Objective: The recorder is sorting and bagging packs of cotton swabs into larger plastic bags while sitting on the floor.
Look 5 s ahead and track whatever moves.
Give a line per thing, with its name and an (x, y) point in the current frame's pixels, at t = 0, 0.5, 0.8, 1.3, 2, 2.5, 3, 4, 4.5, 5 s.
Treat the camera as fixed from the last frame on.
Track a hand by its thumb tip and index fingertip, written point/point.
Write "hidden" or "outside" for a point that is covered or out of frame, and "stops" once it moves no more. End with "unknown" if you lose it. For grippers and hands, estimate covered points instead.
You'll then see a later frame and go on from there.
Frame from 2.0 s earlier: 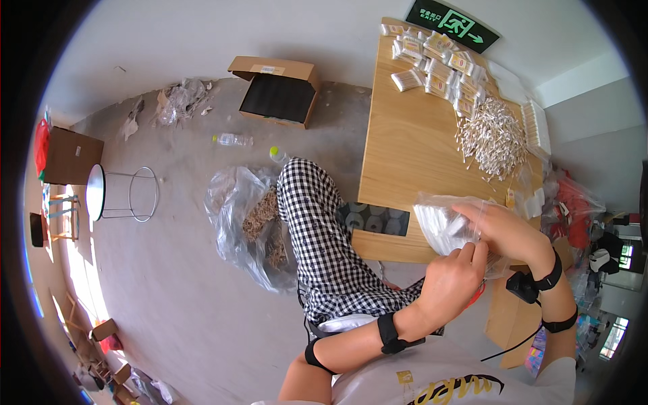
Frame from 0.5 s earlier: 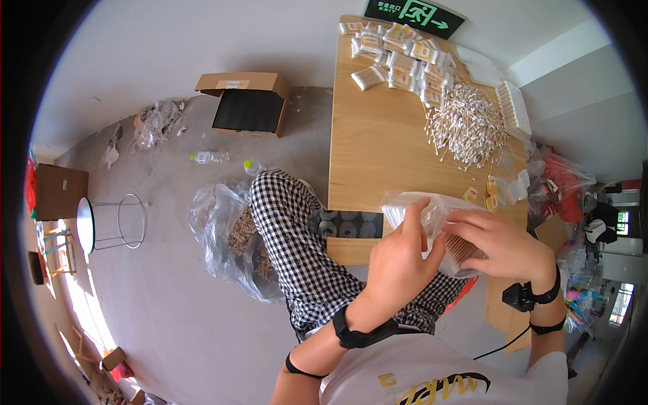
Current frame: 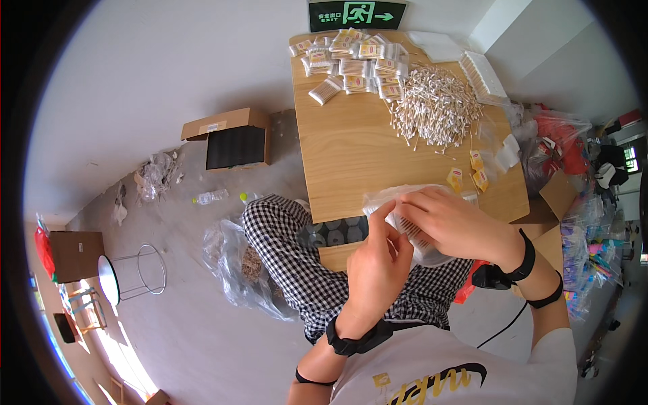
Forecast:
left hand: (400, 238)/(391, 208) (396, 240)/(385, 209) (394, 239)/(381, 209) (393, 231)/(377, 197) (402, 224)/(390, 188) (401, 221)/(382, 184) (401, 223)/(387, 187) (385, 202)/(380, 196) (388, 208)/(383, 200) (361, 158)/(346, 150)
right hand: (420, 230)/(403, 213) (428, 228)/(416, 211) (432, 233)/(422, 216) (413, 227)/(408, 217) (451, 248)/(455, 247) (442, 253)/(439, 244) (435, 251)/(430, 236) (415, 225)/(408, 205) (412, 234)/(403, 214) (408, 240)/(405, 225)

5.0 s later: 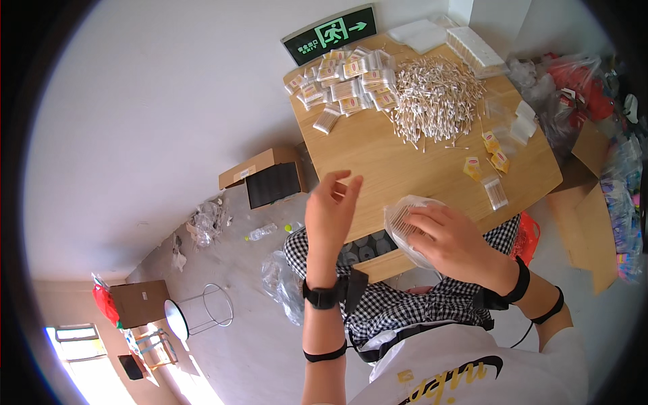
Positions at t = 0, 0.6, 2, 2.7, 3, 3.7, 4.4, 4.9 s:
small pack of cotton swabs: (327, 119) (329, 139) (404, 241) (401, 239) (402, 225) hidden hidden hidden
left hand: (359, 183)/(348, 178) (330, 144)/(314, 137) (394, 249)/(368, 226) (396, 252)/(367, 226) (392, 252)/(360, 228) (406, 241)/(368, 211) (414, 237)/(377, 210) (407, 234)/(383, 219)
right hand: (417, 249)/(411, 236) (460, 248)/(450, 238) (415, 236)/(399, 222) (414, 237)/(407, 226) (414, 244)/(402, 231) (435, 245)/(455, 209) (429, 244)/(435, 216) (438, 230)/(442, 222)

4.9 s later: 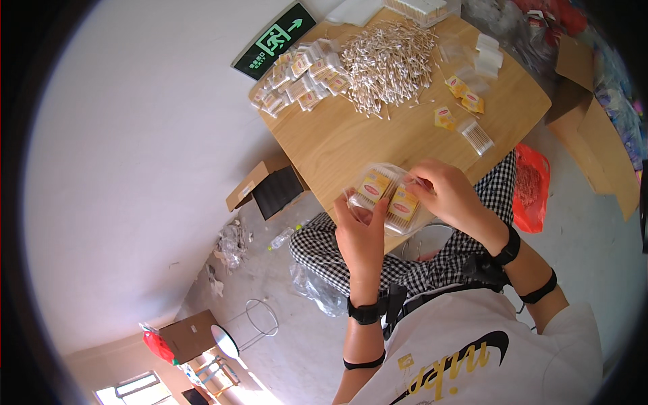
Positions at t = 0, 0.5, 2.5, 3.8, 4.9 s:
large clear plastic bag of swab packs: (387, 198) (390, 189) (379, 188) (356, 207) (403, 187)
left hand: (381, 204)/(355, 195) (365, 193)/(345, 169) (401, 215)/(389, 218) (308, 212)/(312, 217) (373, 198)/(369, 208)
right hand: (409, 191)/(413, 183) (415, 187)/(422, 183) (429, 168)/(411, 136) (433, 193)/(433, 183) (426, 157)/(429, 140)

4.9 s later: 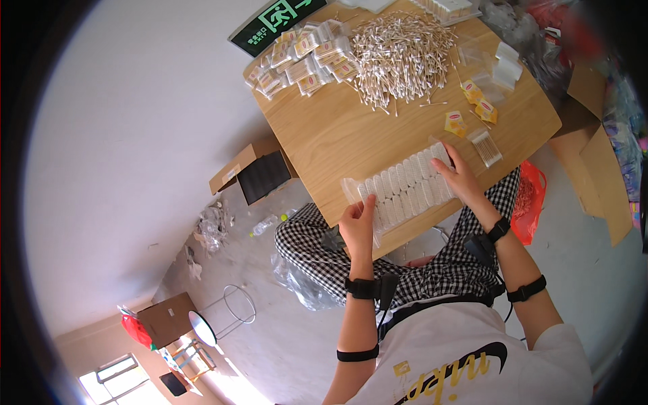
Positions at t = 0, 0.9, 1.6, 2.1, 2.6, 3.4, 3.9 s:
left hand: (371, 197)/(364, 206) (362, 206)/(364, 201) (356, 204)/(354, 201) (359, 203)/(362, 201) (363, 201)/(364, 199) stops
right hand: (432, 160)/(436, 143) (432, 160)/(436, 142) (432, 156)/(434, 145) (423, 159)/(437, 127) (412, 164)/(419, 128) (390, 174)/(389, 138) (428, 159)/(439, 133)

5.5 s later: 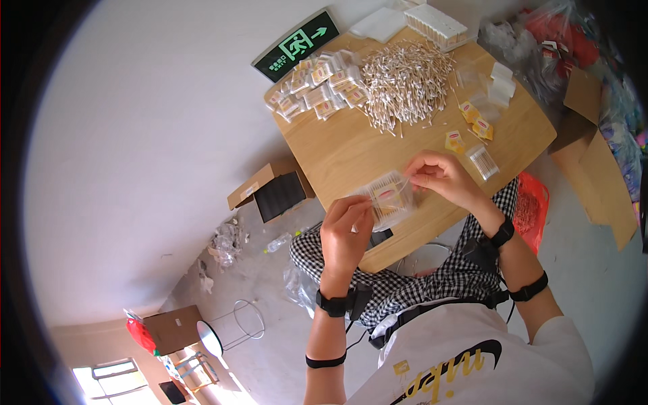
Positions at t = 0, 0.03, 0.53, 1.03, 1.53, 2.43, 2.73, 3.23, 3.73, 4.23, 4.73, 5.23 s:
large clear plastic bag of swab packs: (388, 198) (389, 198) (397, 200) (400, 200) (401, 200) (397, 200) (382, 199) stops
left hand: (370, 212)/(368, 204) (373, 212)/(371, 202) (404, 194)/(400, 189) (405, 186)/(403, 180) (408, 184)/(405, 179) (392, 194)/(388, 185) (369, 224)/(362, 202) (385, 230)/(382, 205) (379, 229)/(378, 207) (385, 224)/(382, 203) (380, 224)/(378, 204) (376, 221)/(377, 204)
right hand: (411, 181)/(408, 179) (412, 181)/(409, 178) (414, 178)/(412, 174) (416, 178)/(414, 175) (416, 180)/(415, 174) (419, 176)/(420, 174) (422, 185)/(413, 158) (403, 210)/(392, 205) (410, 215)/(392, 208) (376, 175)/(365, 158) (379, 175)/(369, 156) (381, 175)/(373, 158)

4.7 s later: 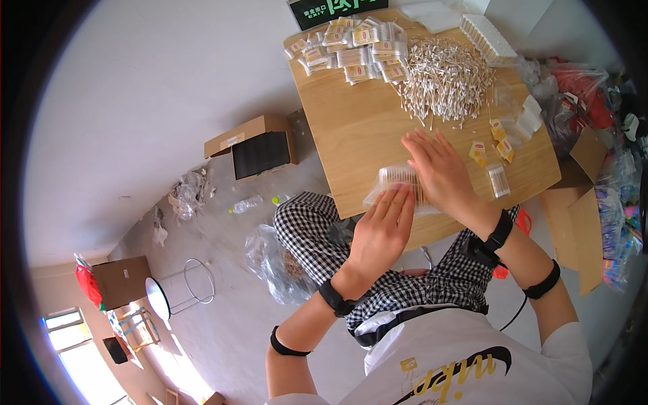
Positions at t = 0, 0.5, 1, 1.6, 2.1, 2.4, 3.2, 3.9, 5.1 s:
large clear plastic bag of swab packs: (405, 190) (406, 188) (418, 192) (420, 189) (430, 191) (427, 192) (431, 196) (431, 193) (426, 188)
left hand: (403, 216)/(409, 195) (402, 213)/(411, 195) (402, 190)/(406, 184) (400, 189)/(405, 181) (420, 185)/(425, 181) (417, 185)/(420, 183) (446, 182)/(446, 174) (435, 187)/(436, 180) (396, 185)/(395, 174)
right hand: (412, 163)/(408, 140) (413, 164)/(409, 143) (412, 164)/(410, 145) (446, 187)/(453, 182) (453, 184)/(455, 171) (452, 186)/(450, 178) (457, 178)/(455, 173) (459, 180)/(463, 178) (475, 166)/(476, 166)

